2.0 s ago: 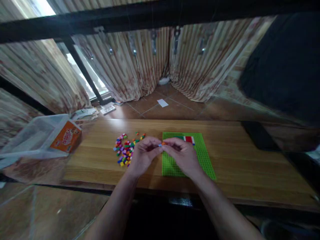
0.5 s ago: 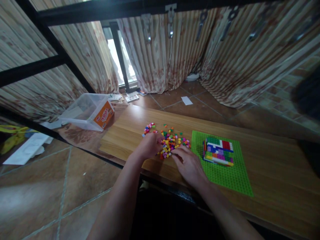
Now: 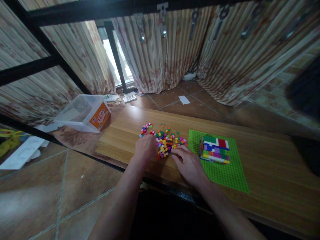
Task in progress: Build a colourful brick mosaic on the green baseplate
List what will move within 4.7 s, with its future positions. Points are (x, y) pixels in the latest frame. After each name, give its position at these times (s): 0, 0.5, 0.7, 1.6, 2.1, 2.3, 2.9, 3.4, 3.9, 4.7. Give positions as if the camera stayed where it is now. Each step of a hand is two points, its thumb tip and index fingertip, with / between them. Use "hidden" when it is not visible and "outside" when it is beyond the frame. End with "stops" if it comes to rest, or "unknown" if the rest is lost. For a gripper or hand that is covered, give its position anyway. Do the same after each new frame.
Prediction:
small purple brick: hidden hidden (175, 143) (178, 148) (185, 149) (201, 148) (210, 147) (203, 147) (209, 148) (205, 148)
left hand: (156, 147)/(156, 147) (162, 143)/(163, 143) (172, 144)/(174, 146) (177, 148)/(180, 149) (188, 152)/(186, 150) (190, 153)/(190, 152) (195, 152)/(199, 155) (200, 158)/(207, 154) (200, 158)/(206, 151) (200, 160)/(206, 152)
right hand: (174, 155)/(169, 154) (176, 151)/(171, 151) (176, 148)/(175, 146) (180, 154)/(179, 156) (184, 149)/(182, 151) (202, 149)/(198, 150) (211, 149)/(204, 147) (207, 150)/(201, 149) (211, 149)/(207, 150) (207, 147)/(205, 150)

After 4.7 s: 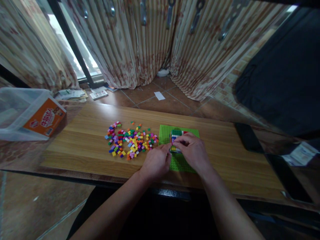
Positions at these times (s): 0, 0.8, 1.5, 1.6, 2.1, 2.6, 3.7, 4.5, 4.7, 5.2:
small white brick: hidden (169, 146) (180, 142) (177, 144) (175, 144) (175, 144) hidden hidden hidden hidden
left hand: (169, 155)/(174, 146) (169, 149)/(170, 138) (167, 150)/(172, 144) (168, 151)/(174, 145) (169, 152)/(175, 146) (169, 153)/(177, 147) (149, 146)/(152, 149) (167, 145)/(169, 147) (172, 147)/(174, 148) (172, 147)/(173, 146)
right hand: (174, 141)/(173, 144) (174, 145)/(170, 144) (180, 143)/(179, 144) (178, 144)/(176, 146) (175, 143)/(176, 144) (175, 143)/(175, 145) (186, 135)/(184, 137) (186, 134)/(184, 137) (185, 135)/(183, 137) (182, 138)/(180, 138)

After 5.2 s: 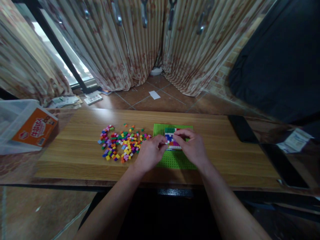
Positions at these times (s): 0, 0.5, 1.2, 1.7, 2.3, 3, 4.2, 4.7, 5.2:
left hand: (166, 146)/(167, 145) (166, 145)/(167, 143) (140, 138)/(144, 138) (145, 147)/(149, 146) (151, 147)/(151, 153) (169, 144)/(170, 147) (166, 145)/(167, 144) (141, 140)/(147, 139) (150, 141)/(152, 142)
right hand: (174, 136)/(173, 136) (167, 141)/(168, 137) (178, 132)/(177, 133) (181, 129)/(180, 131) (184, 127)/(182, 130) (182, 130)/(179, 132) (169, 141)/(174, 128) (178, 133)/(179, 128) (179, 132)/(179, 129)

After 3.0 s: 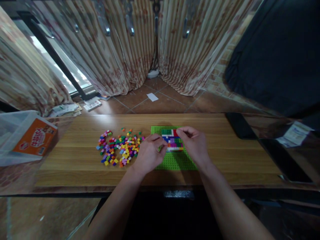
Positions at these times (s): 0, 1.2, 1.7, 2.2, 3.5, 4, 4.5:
left hand: (166, 146)/(168, 149) (163, 147)/(164, 146) (138, 143)/(144, 142) (148, 144)/(150, 145) (165, 145)/(167, 144) (159, 146)/(164, 148) (160, 148)/(165, 149)
right hand: (177, 131)/(176, 133) (167, 143)/(171, 130) (175, 135)/(176, 129) (175, 134)/(175, 131) (169, 140)/(169, 141) (168, 145)/(167, 148) (169, 144)/(167, 146)

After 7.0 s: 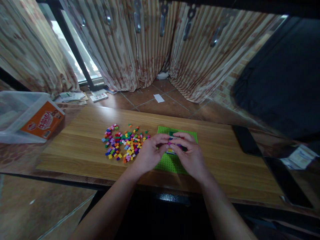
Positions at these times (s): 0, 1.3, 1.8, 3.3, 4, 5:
small magenta brick: (169, 143) (175, 147) hidden hidden hidden hidden
small salmon pink brick: hidden hidden (152, 140) (172, 144) (175, 147) (172, 147)
left hand: (169, 147)/(173, 141) (167, 149)/(172, 147) (149, 141)/(154, 141) (174, 145)/(178, 145) (166, 147)/(171, 146) (166, 147)/(171, 147)
right hand: (170, 145)/(167, 145) (176, 145)/(177, 145) (183, 140)/(183, 141) (172, 144)/(171, 143) (175, 148)/(175, 148) (172, 146)/(176, 146)

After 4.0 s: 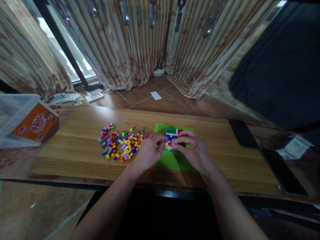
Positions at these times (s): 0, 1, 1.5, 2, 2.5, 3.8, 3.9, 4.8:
left hand: (163, 144)/(168, 143) (163, 144)/(168, 144) (163, 147)/(172, 143) (164, 148)/(171, 142) (164, 145)/(169, 139) (148, 139)/(149, 141) (148, 139)/(149, 142) (174, 145)/(170, 143)
right hand: (172, 145)/(172, 145) (170, 143)/(173, 143) (171, 142)/(175, 144) (173, 141)/(175, 143) (171, 140)/(174, 141) (180, 134)/(180, 137) (180, 134)/(179, 137) (170, 145)/(167, 144)

